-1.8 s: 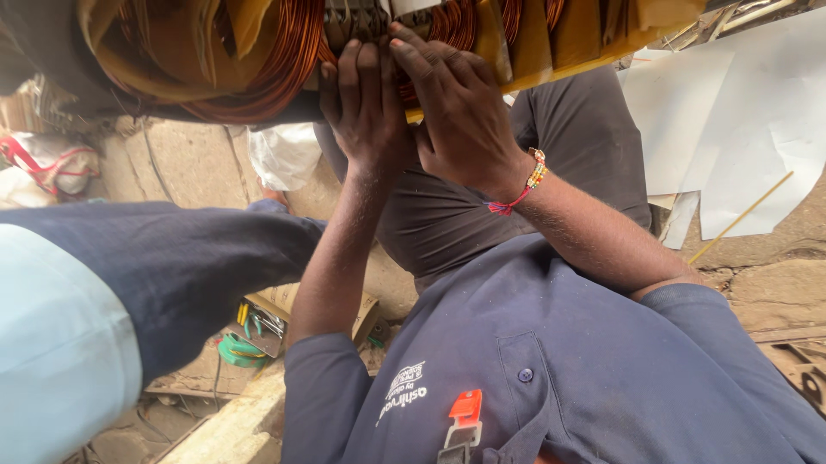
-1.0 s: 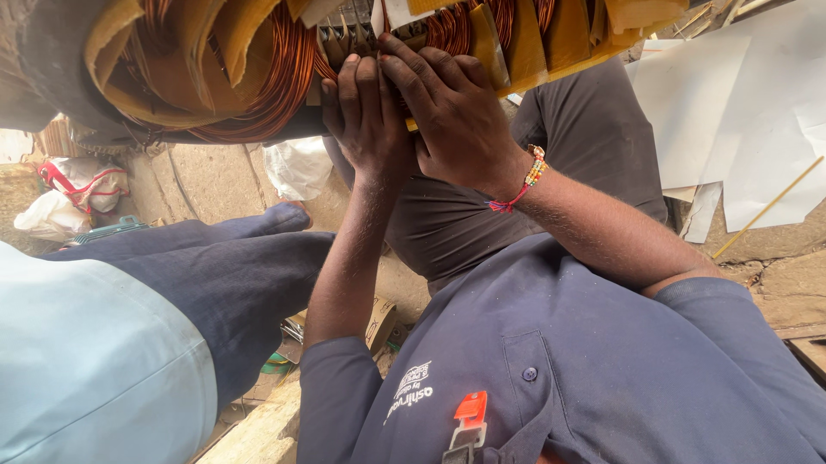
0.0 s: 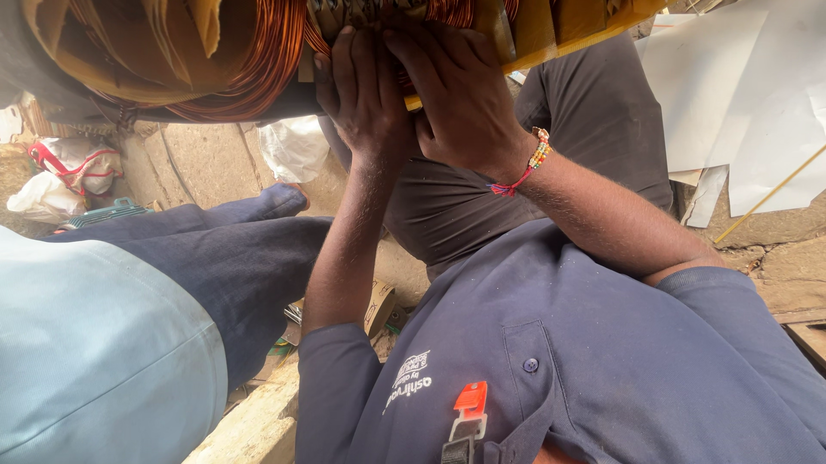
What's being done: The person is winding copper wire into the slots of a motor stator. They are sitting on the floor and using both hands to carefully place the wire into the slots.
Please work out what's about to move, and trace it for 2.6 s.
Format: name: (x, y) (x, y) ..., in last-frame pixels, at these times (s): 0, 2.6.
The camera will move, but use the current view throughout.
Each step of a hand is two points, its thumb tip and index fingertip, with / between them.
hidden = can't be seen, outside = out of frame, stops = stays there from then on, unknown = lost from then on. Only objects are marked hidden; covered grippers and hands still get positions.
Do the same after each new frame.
copper wire coil: (401, 72) (426, 45)
left hand: (394, 61)/(374, 31) (440, 76)/(377, 14)
right hand: (420, 102)/(397, 36) (399, 21)/outside

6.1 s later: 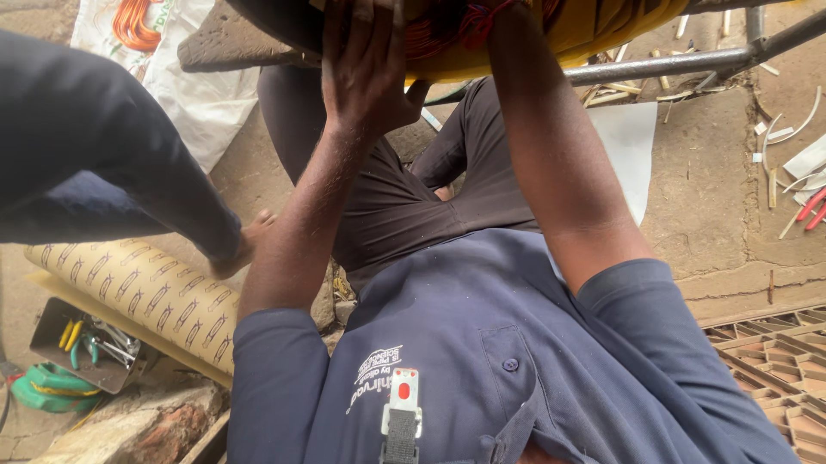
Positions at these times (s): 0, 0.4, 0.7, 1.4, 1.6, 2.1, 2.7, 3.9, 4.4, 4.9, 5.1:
copper wire coil: (426, 28) (443, 60) (437, 66) (449, 60) (446, 82) (433, 81) (435, 78) (422, 82) (409, 73) (422, 74) (417, 67)
left hand: (419, 72)/outside (437, 103)/(410, 39) (423, 121)/(402, 58) (425, 115)/(413, 51) (436, 130)/(415, 72) (435, 121)/(405, 63) (443, 105)/(411, 43) (436, 110)/(400, 51) (423, 106)/(399, 36) (420, 109)/(398, 27) (412, 116)/(397, 23)
right hand: (435, 19)/outside outside outside outside (427, 2)/outside outside outside (418, 7)/(433, 16) (412, 10)/(432, 9) (426, 47)/(437, 30) (422, 67)/(421, 47)

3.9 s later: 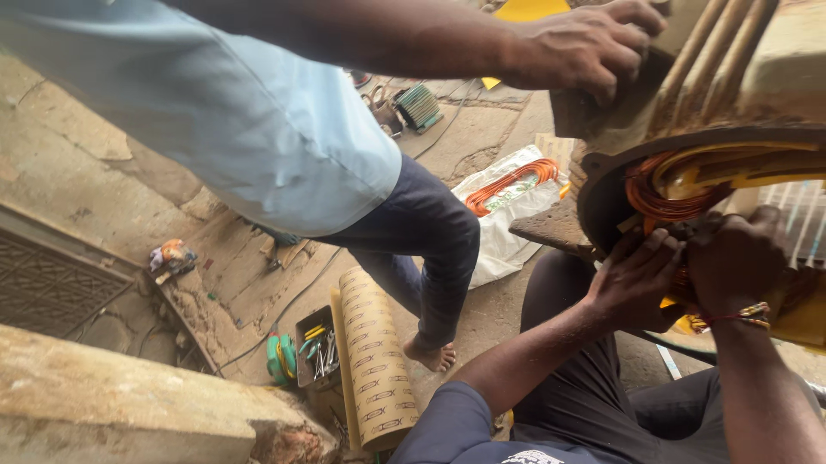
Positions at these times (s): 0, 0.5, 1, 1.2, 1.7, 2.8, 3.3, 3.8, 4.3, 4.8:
copper wire coil: (684, 281) (677, 267) (691, 273) (688, 266) (695, 266) (677, 274) (679, 277) (673, 287) (715, 287) (692, 289)
left hand: (685, 307)/(678, 249) (674, 297)/(685, 239) (670, 296)/(688, 233) (659, 298)/(689, 231) (668, 290)/(688, 228) (657, 246)/(651, 241) (657, 251)/(659, 243) (655, 273)/(659, 259) (647, 268)/(656, 255) (648, 262)/(653, 252)
right hand: (714, 229)/(725, 241) (708, 229)/(728, 236) (708, 256)/(726, 249) (694, 268)/(702, 254) (696, 267)/(712, 235) (688, 271)/(696, 239) (685, 270)/(694, 237) (684, 279)/(692, 249) (683, 321)/(707, 296) outside

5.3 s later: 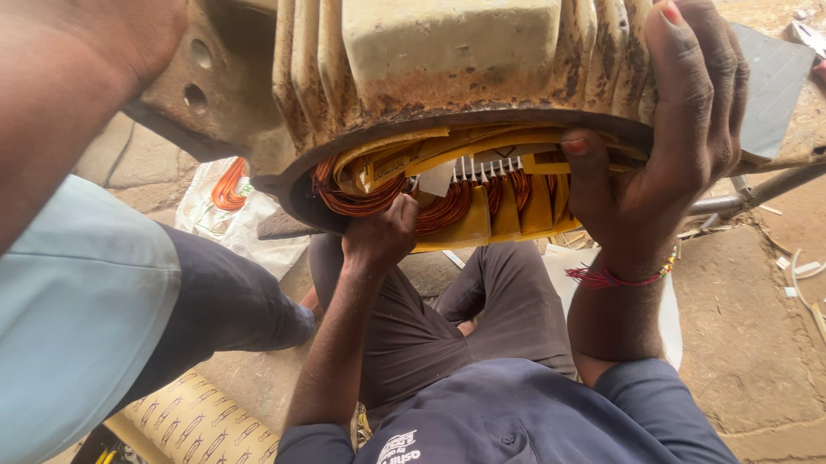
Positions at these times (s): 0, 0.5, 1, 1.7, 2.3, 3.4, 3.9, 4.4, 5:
copper wire coil: (441, 214) (443, 214) (445, 213) (475, 215) (451, 207) (422, 220) (421, 232) (442, 235) (424, 230)
left hand: (403, 206)/(404, 199) (408, 211)/(407, 208) (406, 214)/(409, 201) (435, 216)/(437, 216) (415, 206)/(414, 205) (396, 219)/(388, 217) (402, 236)/(390, 234) (414, 226)/(409, 232) (394, 218)/(394, 188)
right hand: (567, 131)/(657, 17) (555, 126)/(630, 23) (533, 121)/(607, 31) (458, 158)/(486, 107) (481, 163)/(499, 119) unknown

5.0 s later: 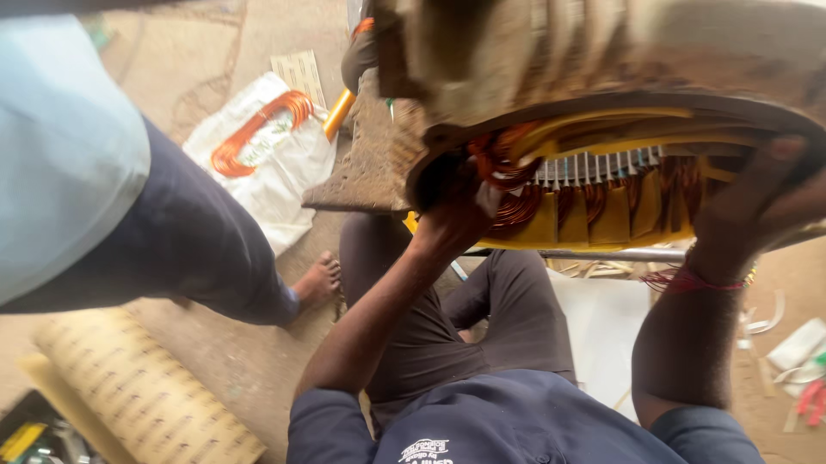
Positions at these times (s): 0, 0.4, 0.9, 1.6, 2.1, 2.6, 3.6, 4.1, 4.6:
copper wire coil: (514, 210) (507, 201) (500, 205) (497, 206) (495, 202) (496, 195) (507, 184) (498, 182) (519, 168)
left hand: (483, 194)/(492, 163) (473, 189)/(475, 176) (475, 194)/(478, 177) (470, 194)/(475, 174) (471, 194)/(475, 170) (474, 179)/(473, 164) (481, 166)/(479, 169) (486, 162)/(470, 153) (534, 149)/(522, 145)
right hand: (786, 138)/(760, 114) (787, 165)/outside (504, 207)/(511, 184) (500, 208)/(508, 179) (502, 208)/(507, 178) (501, 206)/(504, 176) (509, 193)/(519, 165) (509, 191)/(517, 159) (502, 197)/(523, 165)

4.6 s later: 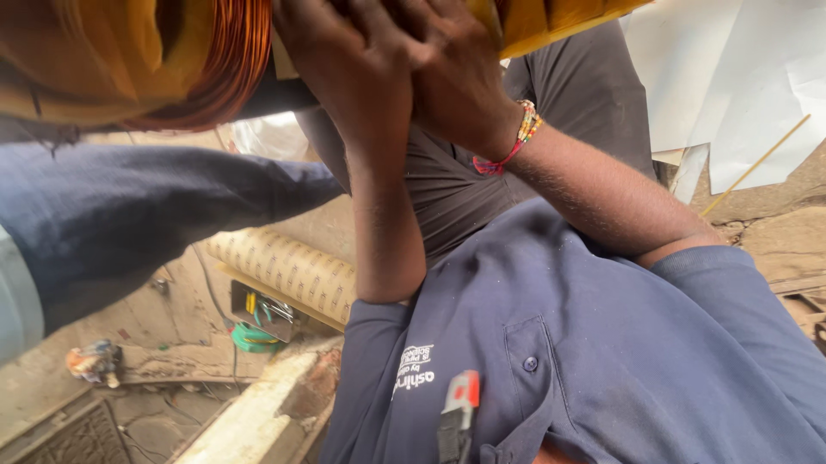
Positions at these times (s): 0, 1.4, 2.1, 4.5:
copper wire coil: (361, 19) (373, 60) (361, 38) hidden
left hand: outside (305, 19)/(335, 16) (342, 6)/outside (338, 5)/(337, 33)
right hand: (373, 71)/(370, 7) (378, 46)/(368, 15) (359, 33)/(350, 0) (358, 32)/(349, 7)

